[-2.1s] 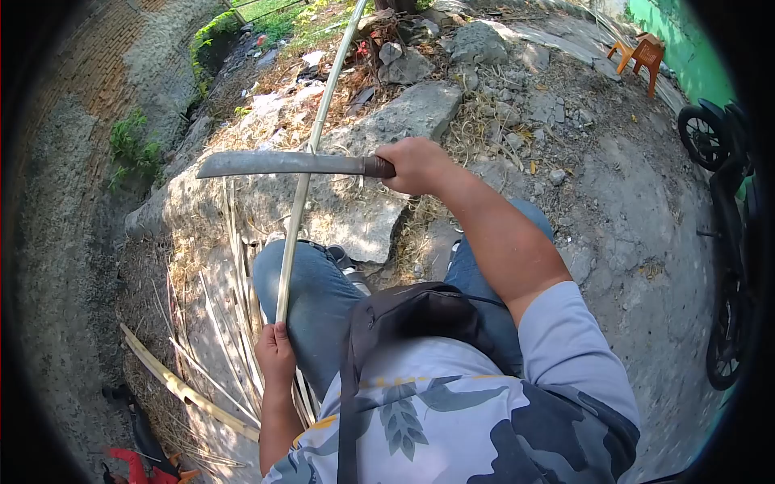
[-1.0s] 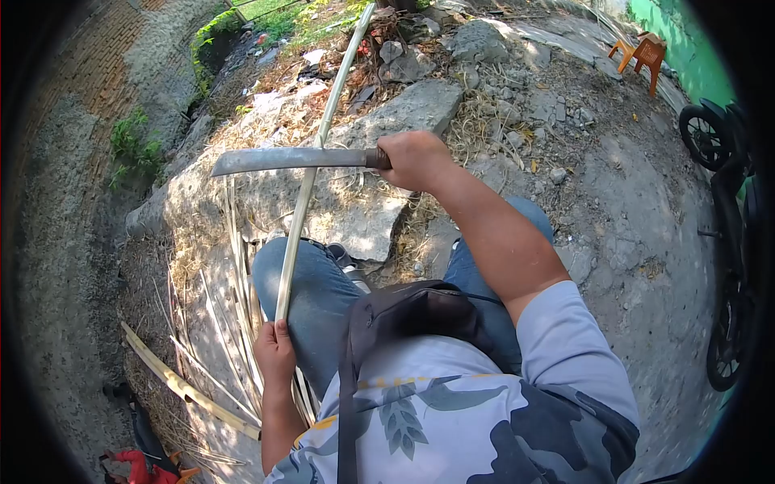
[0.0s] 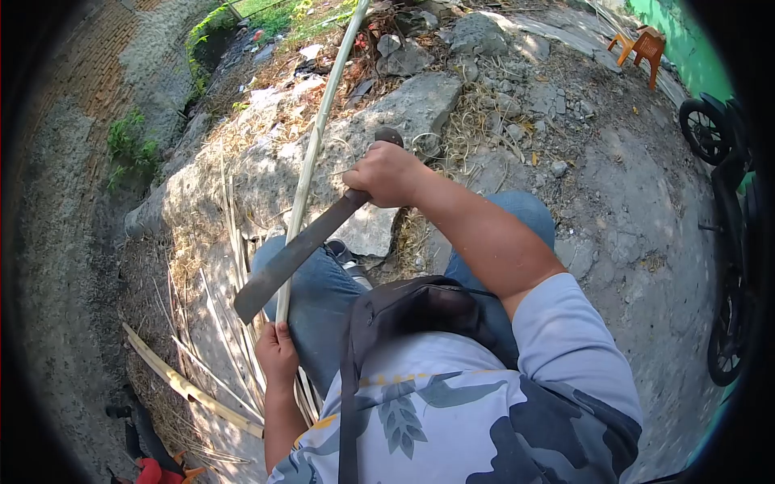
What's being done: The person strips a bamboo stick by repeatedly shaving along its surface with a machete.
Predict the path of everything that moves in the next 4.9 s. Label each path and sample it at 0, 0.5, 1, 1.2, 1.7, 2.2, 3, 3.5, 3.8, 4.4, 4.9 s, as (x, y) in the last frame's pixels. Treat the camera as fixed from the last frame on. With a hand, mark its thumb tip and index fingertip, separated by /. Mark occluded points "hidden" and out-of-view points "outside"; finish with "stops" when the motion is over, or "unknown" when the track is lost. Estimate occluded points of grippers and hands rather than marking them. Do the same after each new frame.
machete with dark handle: (315, 235) (302, 189) (312, 123) (302, 203) (321, 109) (312, 160) (341, 80) (320, 112) (326, 176) (357, 62) (314, 133)
long pale bamboo strip: (311, 154) (301, 149) (313, 150) (313, 148) (317, 143) (316, 150) (326, 145) (322, 145) (331, 146) (332, 144) (327, 139)
right hand: (367, 190)/(363, 186) (377, 176)/(373, 165) (396, 151)/(394, 141) (376, 182)/(371, 174) (401, 139)/(402, 130) (391, 150)/(393, 139) (415, 131)/(413, 124) (399, 141)/(402, 133) (403, 148)/(397, 141) (416, 122)/(418, 113) (396, 146)/(395, 137)

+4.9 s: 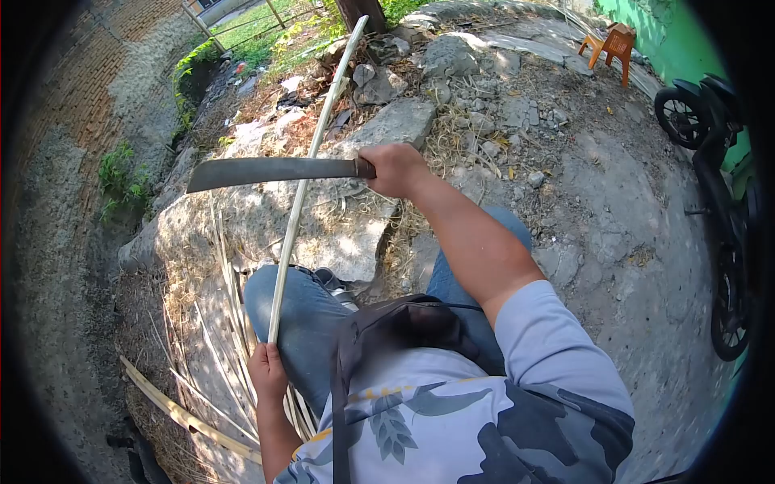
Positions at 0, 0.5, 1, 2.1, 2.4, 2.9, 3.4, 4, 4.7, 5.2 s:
machete with dark handle: (293, 168) (324, 134) (307, 162) (301, 172) (303, 198) (309, 146) (338, 117) (328, 114) (301, 169) (342, 118)
long pale bamboo strip: (306, 173) (299, 214) (289, 219) (300, 216) (303, 222) (305, 220) (311, 235) (305, 237) (297, 231) (310, 253)
left hand: (269, 342)/(275, 359) (273, 380)/(280, 394) (267, 374)/(275, 386) (268, 374)/(272, 393) (266, 377)/(268, 396) (269, 377)/(273, 396) (262, 385)/(266, 403) (263, 391)/(269, 407) (264, 387)/(271, 404) (258, 400)/(263, 418)
right hand: (369, 176)/(368, 167) (396, 158)/(394, 150) (381, 170)/(378, 163) (376, 177)/(372, 167) (375, 180)/(369, 170) (383, 166)/(380, 157) (399, 156)/(398, 148) (391, 156)/(391, 146) (377, 180)/(372, 169) (404, 151)/(403, 144)

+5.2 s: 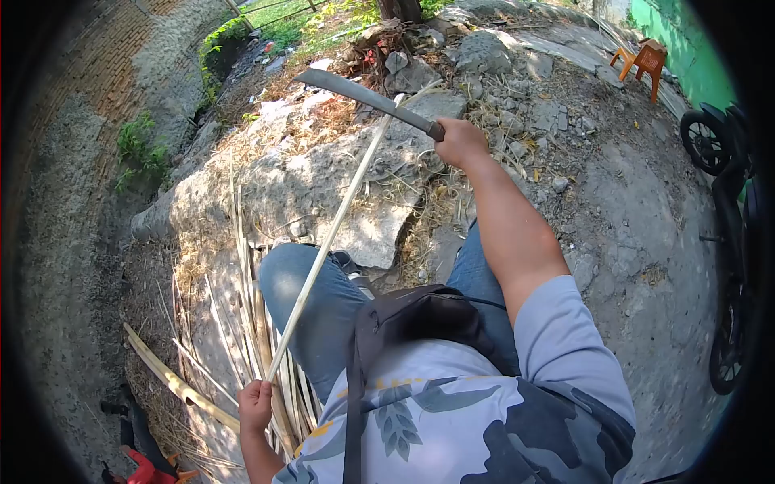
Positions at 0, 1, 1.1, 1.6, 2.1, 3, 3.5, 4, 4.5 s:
machete with dark handle: (378, 102) (381, 86) (381, 80) (359, 104) (369, 103) (355, 115) (389, 90) (390, 99) (372, 112)
long pale bamboo strip: (332, 234) (332, 223) (332, 219) (320, 218) (307, 234) (329, 208) (334, 214) (316, 229) (329, 234)
left hand: (263, 379)/(266, 397) (267, 375)/(269, 394) (267, 374)/(269, 392) (270, 372)/(276, 389) (257, 386)/(263, 403) (283, 365)/(284, 377) (277, 363)/(281, 377) (253, 368)/(260, 390) (257, 370)/(261, 392)
right hand: (438, 141)/(437, 134) (429, 139)/(430, 132) (428, 138)/(431, 130) (415, 152)/(416, 144) (437, 140)/(439, 132) (423, 147)/(420, 139) (435, 142)/(434, 133) (445, 142)/(441, 134) (437, 147)/(432, 138)

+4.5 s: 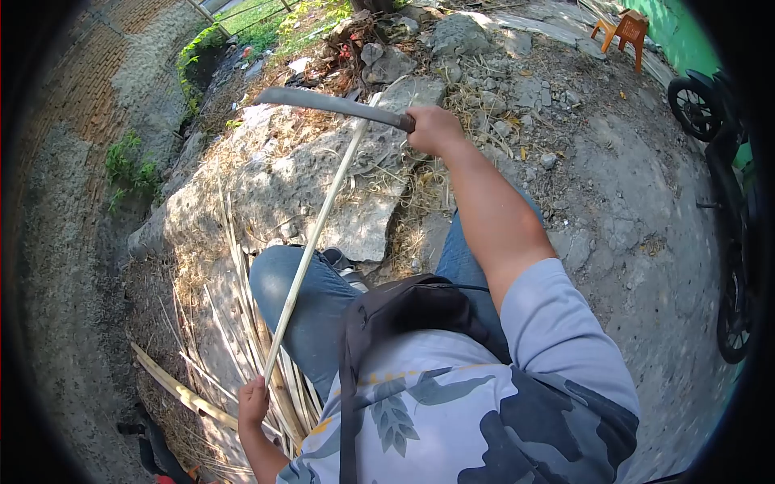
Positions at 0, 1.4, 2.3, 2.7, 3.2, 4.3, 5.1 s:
machete with dark handle: (344, 106) (310, 138) (299, 165) (303, 150) (295, 198) (310, 132) (319, 126)
long pale bamboo strip: (316, 232) (318, 170) (298, 168) (315, 168) (310, 166) (324, 168) (328, 170)
left hand: (258, 375)/(264, 396) (291, 319)/(291, 340) (288, 320)/(290, 340) (292, 320)/(290, 341) stops
right hand: (414, 134)/(408, 126) (383, 158)/(378, 150) (377, 164)/(373, 156) (381, 161)/(375, 155) (371, 183)/(362, 177) (384, 152)/(381, 143) (390, 153)/(386, 148)

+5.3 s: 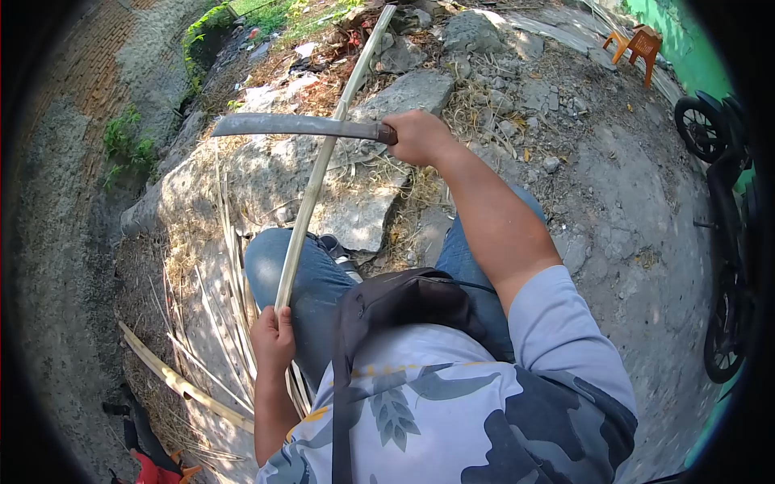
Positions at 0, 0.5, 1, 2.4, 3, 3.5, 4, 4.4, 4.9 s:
machete with dark handle: (315, 126) (325, 106) (297, 187) (332, 80) (329, 116) (299, 209) (300, 172) (345, 99) (303, 156)
long pale bamboo strip: (325, 152) (318, 149) (302, 149) (311, 143) (306, 182) (300, 193) (304, 190) (321, 193) (308, 198)
left hand: (286, 307)/(282, 327) (288, 305)/(285, 324) (283, 304)/(284, 323) (279, 304)/(280, 325) (267, 347)/(271, 364) (268, 355)/(274, 374) (274, 352)/(279, 371) (273, 348)/(272, 366) (272, 362)/(276, 381)
right hand: (393, 147)/(389, 140) (398, 145)/(393, 136) (369, 171)/(363, 163) (400, 128)/(400, 119) (399, 145)/(395, 137) (372, 180)/(364, 174) (382, 169)/(374, 161) (403, 140)/(402, 133) (382, 159)/(377, 151)

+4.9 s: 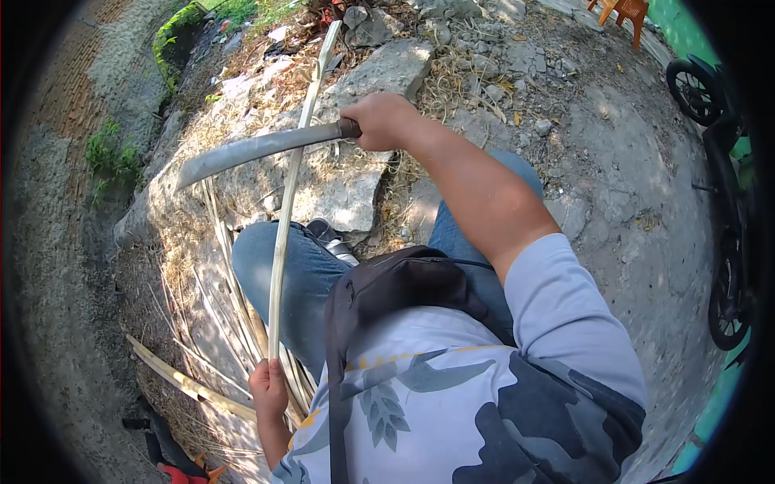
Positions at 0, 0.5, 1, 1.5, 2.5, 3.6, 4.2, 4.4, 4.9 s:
machete with dark handle: (277, 143) (314, 104) (294, 110) (317, 92) (322, 74) (289, 96) (361, 23) (353, 10) (361, 13)
long pale bamboo strip: (289, 185) (287, 212) (277, 196) (299, 193) (302, 179) (298, 166) (315, 167) (311, 164) (310, 160)
left hand: (273, 360)/(280, 379) (265, 372)/(272, 388) (271, 356)/(280, 364) (275, 345)/(279, 362) (280, 337)/(283, 353) (274, 330)/(285, 346) stops
right hand: (361, 136)/(355, 128) (389, 121)/(382, 113) (370, 125)/(368, 116) (388, 121)/(383, 113) (387, 117)/(383, 112) (372, 118)/(370, 109) (409, 85)/(412, 75) (402, 81)/(405, 72) (390, 82)/(396, 74)

